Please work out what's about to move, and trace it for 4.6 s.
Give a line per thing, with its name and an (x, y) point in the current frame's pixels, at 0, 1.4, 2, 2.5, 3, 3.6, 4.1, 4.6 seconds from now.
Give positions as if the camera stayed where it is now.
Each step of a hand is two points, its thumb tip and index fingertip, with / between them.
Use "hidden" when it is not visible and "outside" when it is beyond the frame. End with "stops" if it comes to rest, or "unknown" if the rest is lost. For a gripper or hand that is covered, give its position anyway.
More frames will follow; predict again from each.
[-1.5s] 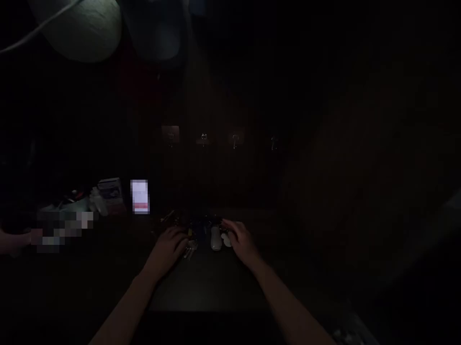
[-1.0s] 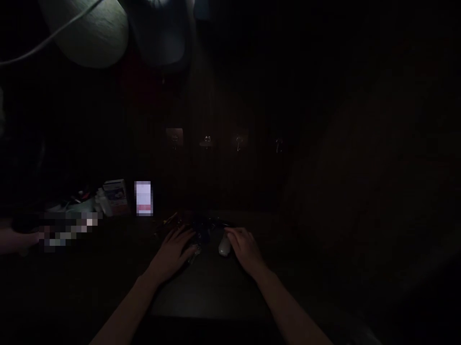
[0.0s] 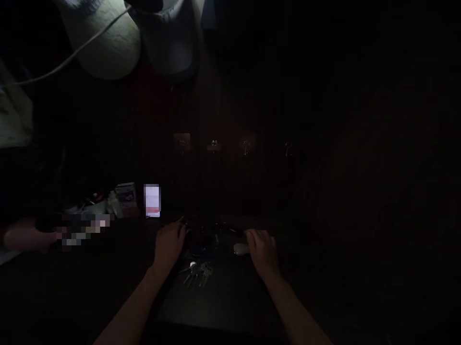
keychain with gray fob and white Mickey charm: (244, 249) (272, 259) (244, 249) (255, 250) stops
small key with dark fob: hidden hidden hidden hidden hidden (239, 235) (284, 182) (293, 164)
left hand: (183, 226)/(185, 224) (205, 234)/(209, 226) (185, 226)/(188, 217) (200, 236)/(205, 235) (208, 245)/(210, 242) (199, 227)/(198, 218) (200, 229)/(199, 219) (200, 230)/(202, 224)
right hand: (248, 233)/(242, 235) (237, 237)/(232, 232) (253, 235)/(248, 233) (229, 247)/(219, 239) (229, 258)/(227, 252) (241, 232)/(240, 231) (282, 175)/(284, 176) (292, 153)/(297, 154)

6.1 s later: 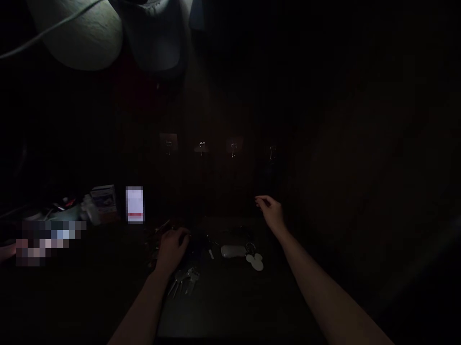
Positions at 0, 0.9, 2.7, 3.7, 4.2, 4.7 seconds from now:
keys with blue tag: (202, 250) (202, 250) hidden hidden (184, 243) (187, 240)
left hand: (187, 236)/(191, 235) (173, 228)/(177, 225) (152, 214)/(150, 224) (195, 249)/(196, 245) (181, 235)/(181, 236) (182, 232)/(180, 231)
right hand: (258, 198)/(255, 199) (205, 260)/(195, 253) unknown

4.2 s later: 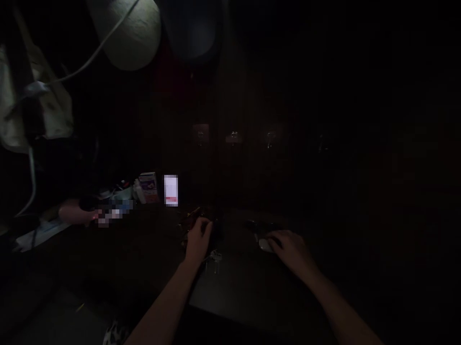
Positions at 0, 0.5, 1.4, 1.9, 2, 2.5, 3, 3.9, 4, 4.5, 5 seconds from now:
keys with blue tag: (215, 232) (215, 231) (225, 238) (239, 244) (241, 243) (251, 237) (314, 252) hidden hidden hidden hidden
left hand: (211, 224)/(211, 224) (213, 221)/(210, 219) (223, 230)/(224, 224) (234, 245)/(238, 234) (236, 248)/(240, 233) (233, 245)/(236, 233) (232, 243)/(235, 235) (233, 244)/(234, 238) (231, 243)/(233, 240) (219, 232)/(222, 230) (201, 222)/(206, 213)
right hand: (271, 239)/(265, 238) (282, 238)/(276, 237) (244, 237)/(236, 231) (243, 247)/(239, 241) (241, 248)/(241, 237) (257, 236)/(252, 231) (320, 240)/(315, 243) (314, 257)/(309, 255) (307, 249)/(301, 249) (280, 229)/(271, 220) (252, 238)/(242, 230)

